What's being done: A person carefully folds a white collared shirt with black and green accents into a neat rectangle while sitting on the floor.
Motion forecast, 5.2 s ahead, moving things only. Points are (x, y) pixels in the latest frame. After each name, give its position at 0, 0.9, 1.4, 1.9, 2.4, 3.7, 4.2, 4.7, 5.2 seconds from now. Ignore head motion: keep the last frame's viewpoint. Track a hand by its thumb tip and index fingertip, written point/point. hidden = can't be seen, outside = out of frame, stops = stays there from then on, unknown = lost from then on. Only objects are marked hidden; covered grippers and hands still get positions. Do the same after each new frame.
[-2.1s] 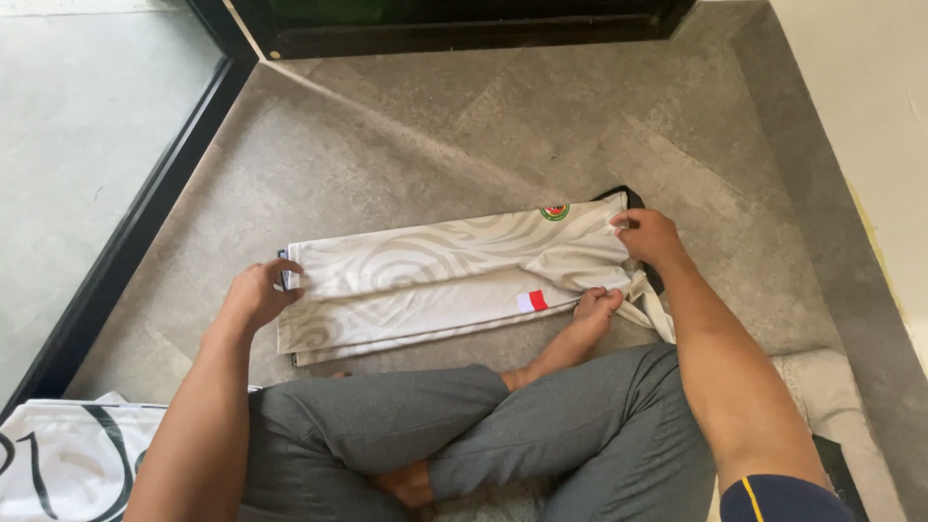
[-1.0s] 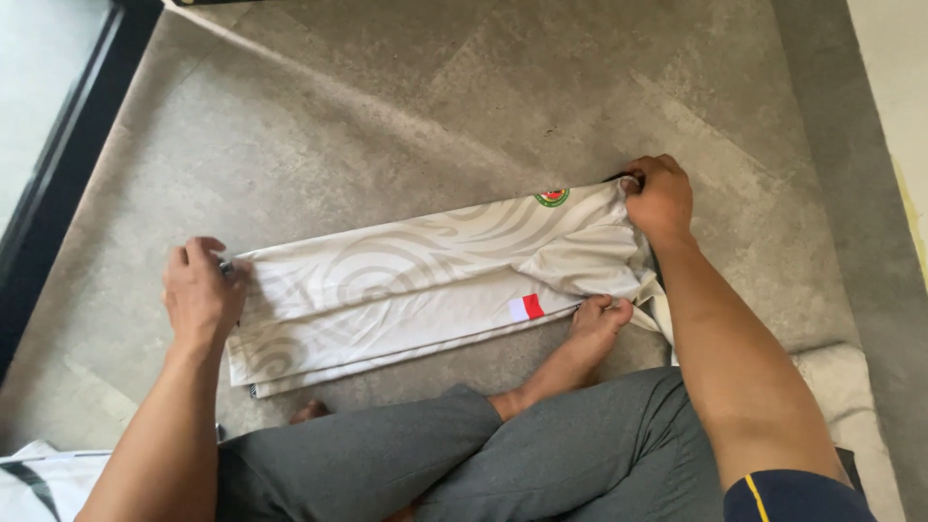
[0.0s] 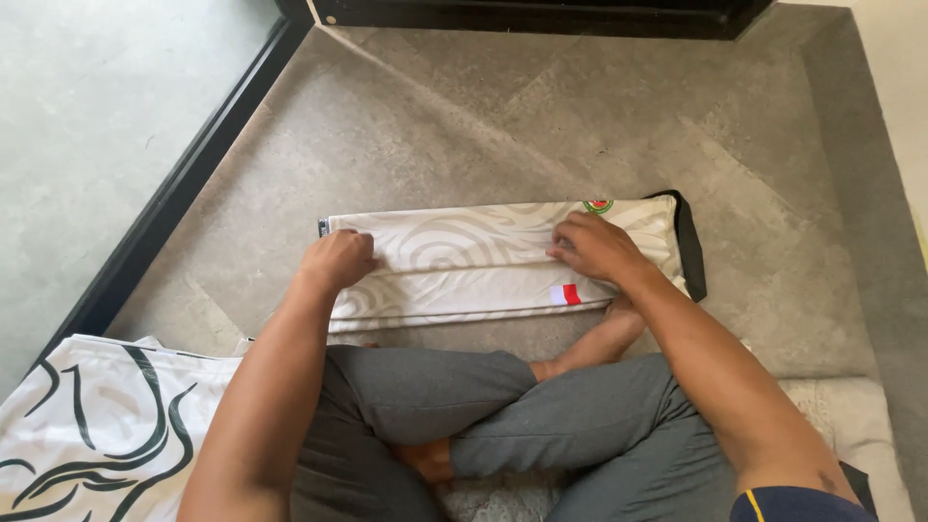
white collared shirt with black and green accents: (500, 262) (498, 268) (502, 262) (499, 263) (501, 258) (514, 283) stops
left hand: (377, 265)/(362, 258) (405, 263)/(367, 215) (399, 258)/(366, 209) (345, 226)/(338, 216) (342, 222)/(334, 208) (428, 327)/(414, 289) (433, 311)/(420, 270) (432, 308)/(418, 268) (487, 298)/(485, 263)
right hand: (555, 254)/(560, 246) (610, 222)/(642, 205) (617, 214)/(641, 198) (631, 211)/(643, 192) (624, 206)/(644, 183) (679, 313)/(692, 296) (641, 247)/(652, 214) (640, 310)/(649, 285) (596, 258)/(602, 225)

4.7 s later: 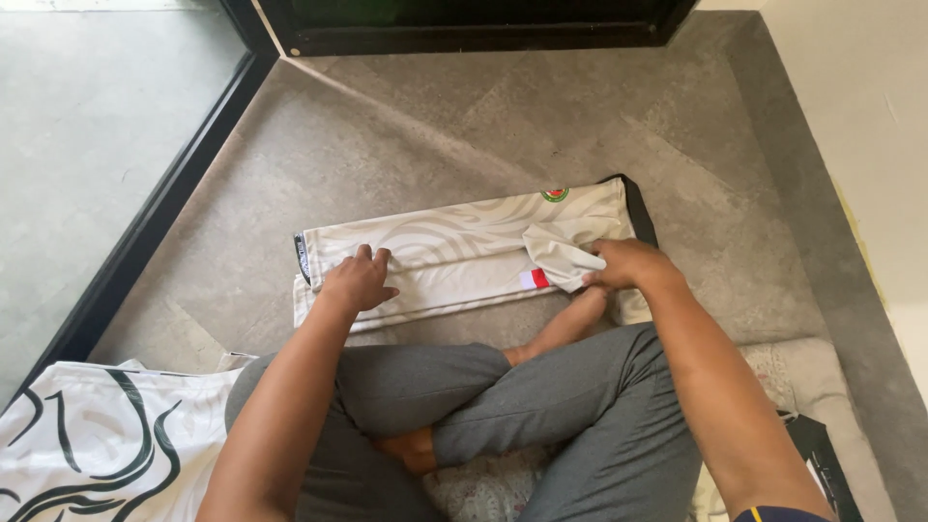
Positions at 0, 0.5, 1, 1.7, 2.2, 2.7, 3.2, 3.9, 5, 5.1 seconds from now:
left hand: (393, 294)/(378, 257) (439, 274)/(437, 244) (428, 302)/(427, 289) (352, 267)/(358, 257) (325, 273)/(323, 251) (309, 250)/(304, 237) (327, 245)/(304, 222) (519, 261)/(515, 258) (317, 262)/(303, 251) (317, 259)/(303, 250)
right hand: (586, 279)/(595, 257) (537, 231)/(541, 201) (575, 228)/(572, 205) (595, 214)/(589, 212) (585, 209)/(592, 200) (538, 255)/(537, 246) (565, 233)/(568, 211) (596, 210)/(594, 197) (602, 206)/(608, 186) (602, 202)/(608, 185)

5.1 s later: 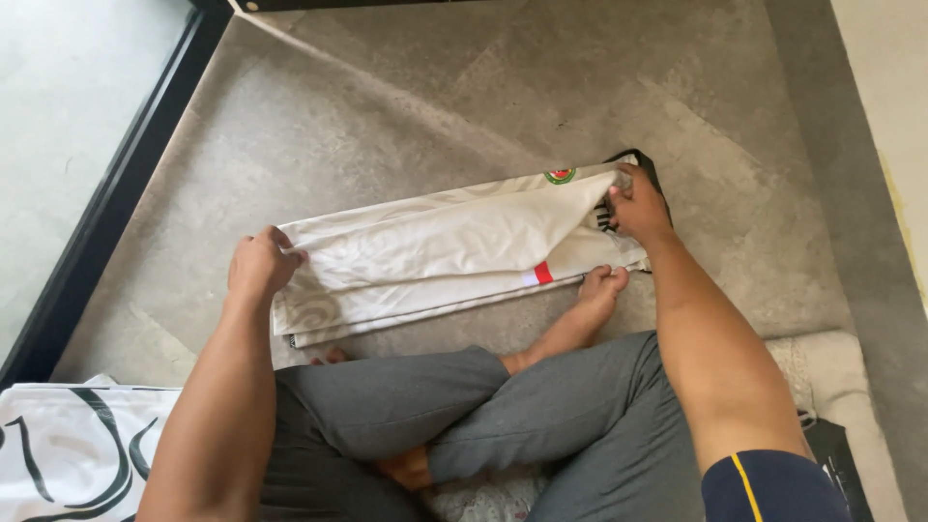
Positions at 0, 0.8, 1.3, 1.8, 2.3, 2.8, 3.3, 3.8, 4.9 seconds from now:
white collared shirt with black and green accents: (461, 255) (455, 261) (458, 263) (457, 252) (470, 253) (519, 244) (526, 244) (518, 241) (525, 251)
left hand: (301, 259)/(286, 250) (280, 260)/(267, 248) (287, 275)/(257, 253) (284, 274)/(256, 247) (289, 266)/(263, 241) (347, 260)/(306, 245) (359, 266)/(332, 260) (353, 266)/(316, 263) (358, 260)/(346, 273)
right hand: (614, 191)/(620, 170) (618, 180)/(621, 177) (583, 187)/(592, 176) (538, 197)/(578, 180) (526, 217)/(566, 191) (579, 199)/(614, 172) (439, 282)/(437, 251) (401, 276)/(417, 247) (410, 270)/(428, 244)

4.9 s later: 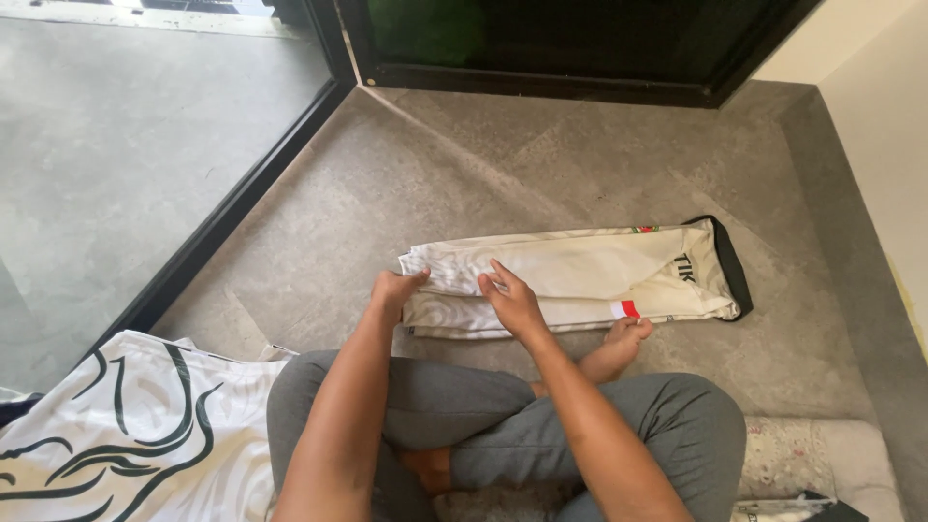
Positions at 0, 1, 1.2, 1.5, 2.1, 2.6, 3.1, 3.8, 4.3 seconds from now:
white collared shirt with black and green accents: (571, 280) (569, 273) (571, 271) (581, 271) (595, 265) (599, 268) (575, 275) stops
left hand: (429, 273)/(414, 286) (429, 269)/(412, 256) (437, 266)/(422, 248) (472, 260)/(454, 249) (482, 267)/(479, 264) (480, 282)/(473, 273) (462, 280)/(448, 279) (471, 275)/(461, 277) (470, 275)/(458, 274)
right hand: (478, 277)/(491, 264) (475, 276)/(481, 262) (464, 273)/(471, 262) (487, 253)/(480, 253) (511, 271)/(519, 263) (533, 271)/(543, 261) (512, 270)/(520, 263) (535, 265)/(544, 256) (525, 272)/(539, 259)

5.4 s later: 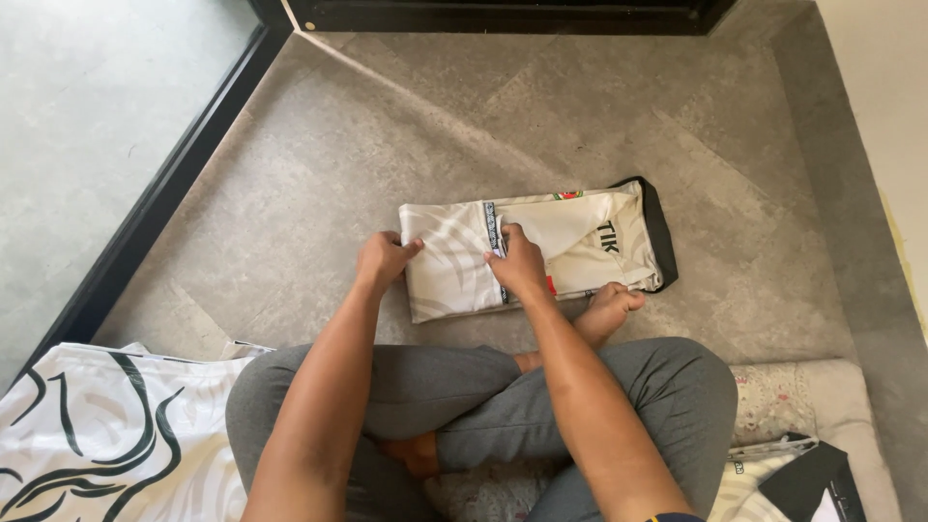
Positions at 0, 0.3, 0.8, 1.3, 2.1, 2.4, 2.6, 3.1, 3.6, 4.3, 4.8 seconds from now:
white collared shirt with black and green accents: (539, 249) (535, 250) (529, 252) (529, 255) (536, 257) (534, 260) (531, 260) (516, 262) (528, 259) (520, 254) (503, 247)
left hand: (417, 245)/(401, 248) (416, 249)/(398, 252) (415, 252)/(398, 251) (410, 257)/(397, 252) (413, 261)/(400, 253) (412, 263)/(399, 255) (412, 265)/(399, 257) (398, 263)/(386, 251) (430, 232)/(426, 240) (433, 257)/(399, 238) (432, 251)/(407, 240)
right hand: (487, 256)/(502, 234) (474, 261)/(496, 223) (433, 285)/(455, 242) (429, 286)/(462, 239) (484, 259)/(504, 247) (489, 259)/(504, 251) (488, 259)/(504, 245) (450, 277)/(456, 255) (433, 265)/(450, 251) (475, 261)/(485, 242) (526, 242)/(533, 232)

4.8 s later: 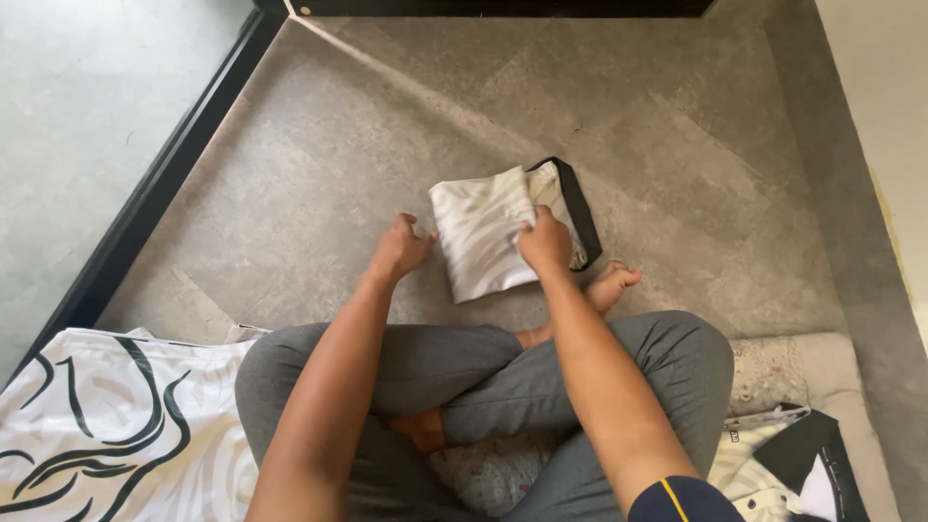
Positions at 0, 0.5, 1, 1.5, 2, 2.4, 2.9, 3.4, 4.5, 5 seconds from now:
white collared shirt with black and green accents: (503, 231) (495, 234) (467, 243) (471, 246) (470, 244) (469, 248) (471, 242) (475, 237) stops
left hand: (433, 235)/(409, 225) (427, 234)/(404, 227) (416, 235)/(403, 233) (435, 245)/(413, 236) (433, 243)/(414, 237) (427, 247)/(410, 242) (439, 235)/(414, 200) (469, 251)/(441, 206) (466, 302)/(459, 224) (407, 211)/(385, 199)
right hand: (526, 225)/(533, 215) (537, 229)/(544, 219) (511, 241)/(521, 226) (525, 237)/(531, 226) (520, 232)/(535, 224) (523, 232)/(535, 228) (463, 247)/(481, 211) (468, 251)/(484, 211) (482, 237)/(507, 201) (417, 291)/(411, 252)

